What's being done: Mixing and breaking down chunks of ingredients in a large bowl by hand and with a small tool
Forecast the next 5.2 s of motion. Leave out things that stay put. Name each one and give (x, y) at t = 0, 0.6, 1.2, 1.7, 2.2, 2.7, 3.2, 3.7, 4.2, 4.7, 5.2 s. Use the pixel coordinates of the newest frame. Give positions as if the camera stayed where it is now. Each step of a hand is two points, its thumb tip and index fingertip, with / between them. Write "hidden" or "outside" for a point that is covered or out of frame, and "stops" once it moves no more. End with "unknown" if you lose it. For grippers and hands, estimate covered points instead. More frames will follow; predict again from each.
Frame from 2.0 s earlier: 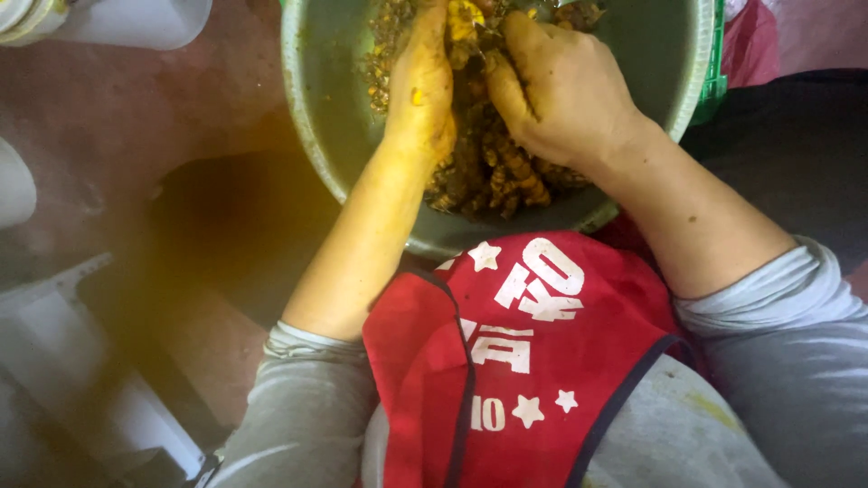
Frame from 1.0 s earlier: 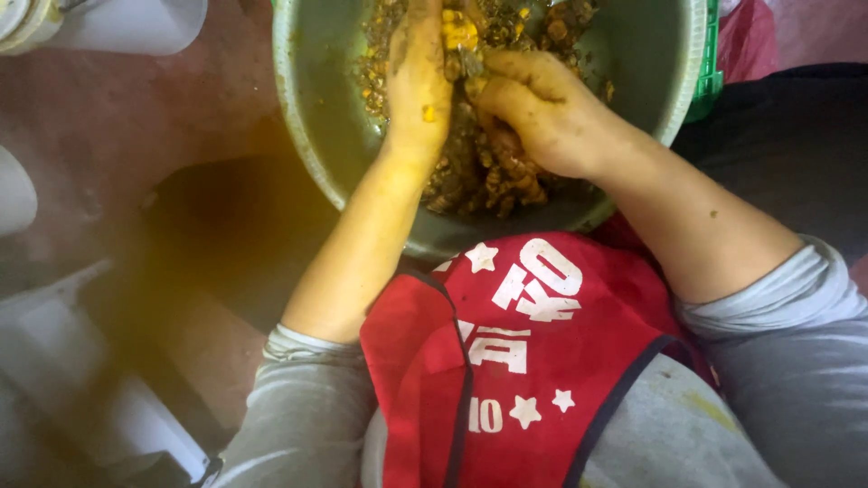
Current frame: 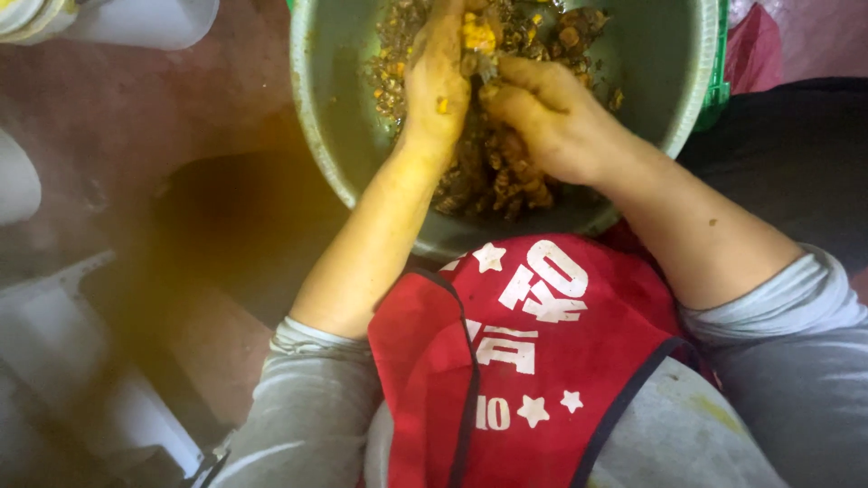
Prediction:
turmeric root piece: (477, 35) (477, 42) (469, 48) (485, 45) (479, 49) (495, 39) (482, 40) (476, 47) (486, 33) (495, 51) (491, 67)
small knife: (486, 68) (501, 62) (492, 60) (505, 56) (498, 55) (512, 41) (497, 61) (502, 57) (499, 55) (514, 46) (500, 55)
left hand: (460, 30)/(483, 14) outside/(486, 20) (456, 20)/outside (467, 33)/outside (464, 17)/(477, 0) (474, 6)/outside outside outside/(494, 27) outside/(514, 20) outside/(481, 38) outside/(463, 59)
right hand: (489, 96)/(505, 120) (505, 82)/(520, 74) (493, 80)/(511, 83) (506, 81)/(524, 76) (500, 89)/(518, 87) (509, 82)/(532, 84) (488, 82)/(516, 95) (485, 94)/(515, 79) (489, 75)/(527, 105) (489, 86)/(534, 78) (493, 80)/(537, 96)

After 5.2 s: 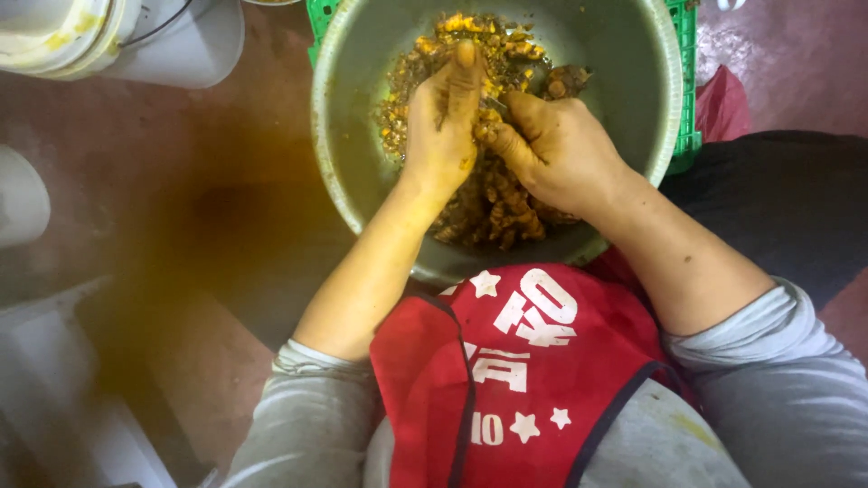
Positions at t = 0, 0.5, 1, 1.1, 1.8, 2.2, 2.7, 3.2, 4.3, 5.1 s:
turmeric root piece: (488, 115) (486, 107) (485, 108) (486, 112) (484, 115) (483, 116) (487, 113) (485, 111) (481, 114) (493, 97)
left hand: (466, 54)/(464, 107) (459, 50)/(471, 92) (461, 50)/(469, 102) (471, 56)/(485, 94) (467, 59)/(469, 103) (472, 57)/(470, 97) (455, 64)/(475, 105) (458, 50)/(455, 103) (466, 57)/(456, 105) (475, 61)/(506, 85)
right hand: (490, 125)/(529, 140) (484, 135)/(518, 129) (493, 125)/(528, 116) (487, 130)/(517, 122) (487, 133)/(527, 136) (489, 137)/(521, 131) (487, 134)/(521, 125) (493, 133)/(520, 125) (476, 144)/(525, 147) (495, 119)/(519, 116)

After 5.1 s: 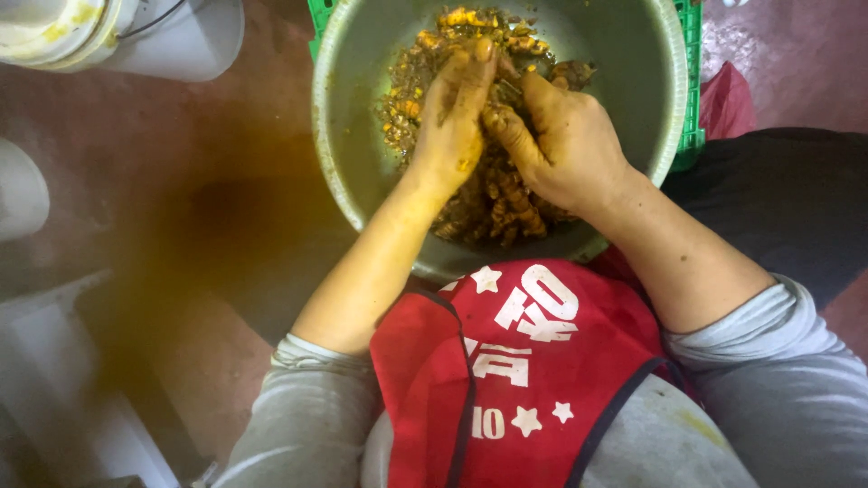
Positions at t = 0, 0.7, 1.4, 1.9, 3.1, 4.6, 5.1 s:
turmeric root piece: (498, 92) (500, 90) (496, 83) (493, 79) (484, 75) (493, 94) (495, 89)
small knife: (510, 85) (510, 88) (503, 86) (500, 84) (493, 77) (501, 95) (512, 80)
left hand: (480, 55)/(510, 80) (496, 63)/(505, 86) (486, 64)/(508, 72) (481, 67)/(502, 56) (476, 54)/(487, 43) (497, 52)/(504, 103) (502, 62)/(514, 67)
right hand: (499, 114)/(523, 111) (494, 117)/(528, 123) (491, 112)/(523, 125) (486, 106)/(521, 121) (481, 96)/(512, 114) (492, 114)/(523, 125) (502, 100)/(500, 55)

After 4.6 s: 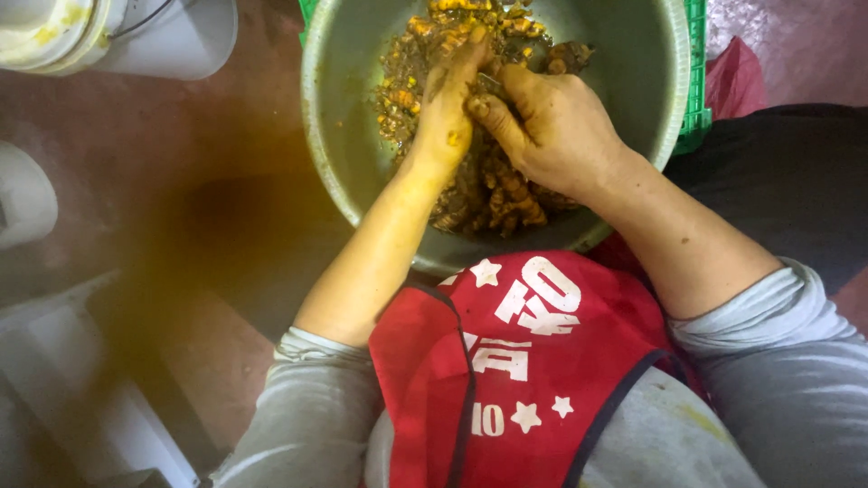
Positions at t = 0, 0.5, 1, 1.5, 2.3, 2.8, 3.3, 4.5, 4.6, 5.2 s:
turmeric root piece: (481, 81) (483, 76) (483, 78) (484, 76) (473, 65) (476, 66) (476, 65) (474, 88) (470, 93) (477, 82)
small knife: (490, 81) (501, 66) (503, 60) (495, 63) (484, 56) (486, 59) (504, 53) (499, 74) (492, 87) (494, 71)
left hand: (483, 37)/(494, 90) (490, 47)/(503, 52) (472, 62)/(489, 35) (470, 68)/(489, 39) (463, 70)/(471, 79) (466, 67)/(488, 55) (469, 27)/(458, 22) (470, 63)/(484, 28) (474, 39)/(488, 44) (473, 30)/(467, 88)
right hand: (482, 102)/(514, 112) (491, 87)/(488, 39) (480, 94)/(524, 95) (480, 99)/(518, 96) (475, 85)/(509, 85) (475, 89)/(506, 85) (497, 85)/(520, 75) (483, 109)/(524, 99) (482, 115)/(520, 111) (483, 105)/(522, 99)

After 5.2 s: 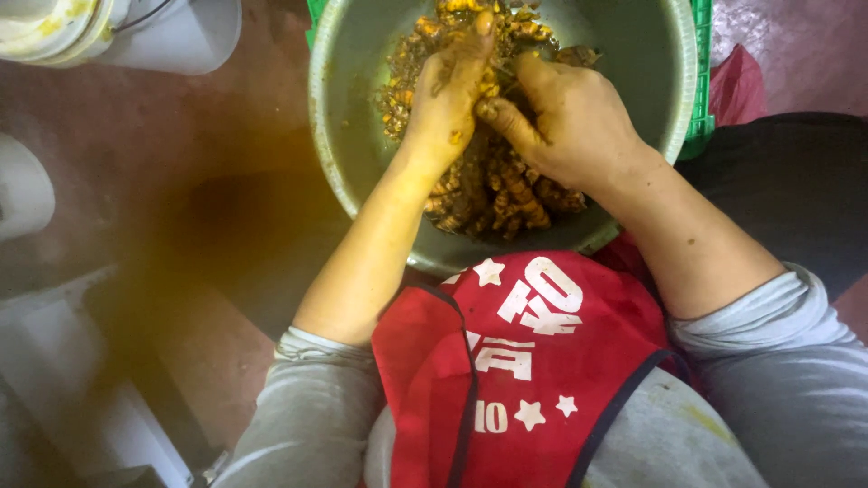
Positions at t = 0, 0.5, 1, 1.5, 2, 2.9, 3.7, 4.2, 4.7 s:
small knife: (503, 72) (497, 96) (492, 100) (504, 86) (508, 69) (506, 73) (515, 67) (500, 91) (502, 89)
left hand: (486, 31)/(477, 89) (490, 33)/(502, 23) (488, 31)/(516, 58) (481, 51)/(495, 77) (492, 50)/(502, 35) (491, 50)/(500, 34) (470, 47)/(484, 19) (483, 32)/(490, 19) (480, 30)/(495, 16)
right hand: (491, 106)/(530, 101) (483, 119)/(527, 120) (487, 119)/(522, 118) (492, 108)/(530, 111) (493, 103)/(533, 101) (490, 108)/(528, 102) (488, 105)/(537, 98) (489, 112)/(532, 116) (489, 109)/(526, 115)

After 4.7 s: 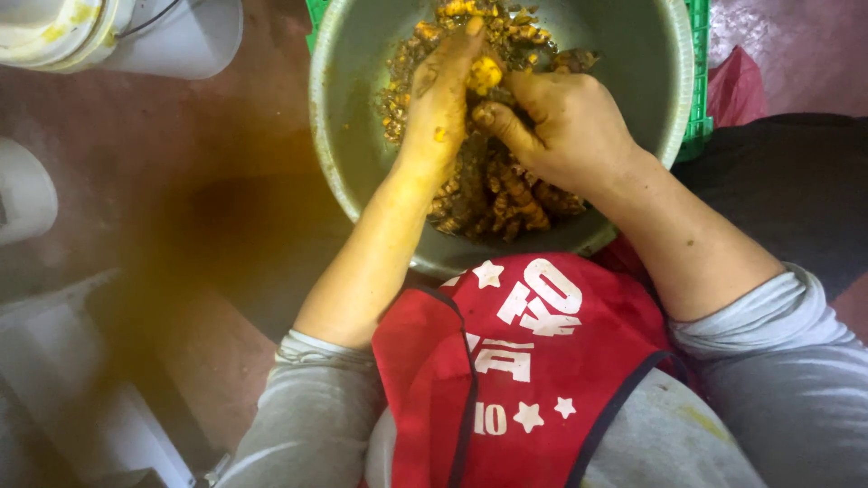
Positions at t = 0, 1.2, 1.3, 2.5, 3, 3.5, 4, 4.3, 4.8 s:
turmeric root piece: (484, 76) (487, 87) (489, 87) (487, 93) (482, 91) (484, 88) (478, 82) (480, 66) (501, 55)
small knife: (502, 92) (509, 67) (511, 67) (497, 78) (489, 75) (491, 73) (484, 92) (513, 57) (622, 20)
left hand: (480, 33)/(495, 20) (476, 36)/(485, 14) (477, 39)/(487, 17) (488, 82)/(503, 50) (477, 77)/(498, 53) (486, 67)/(503, 51) (475, 43)/(490, 61) (469, 54)/(492, 33) (486, 33)/(504, 25)
right hand: (489, 112)/(525, 118) (484, 121)/(533, 100) (482, 120)/(532, 98) (486, 114)/(522, 106) (482, 112)/(512, 100) (490, 109)/(495, 55) (486, 105)/(511, 111) (499, 75)/(503, 51) (585, 40)/(580, 33)

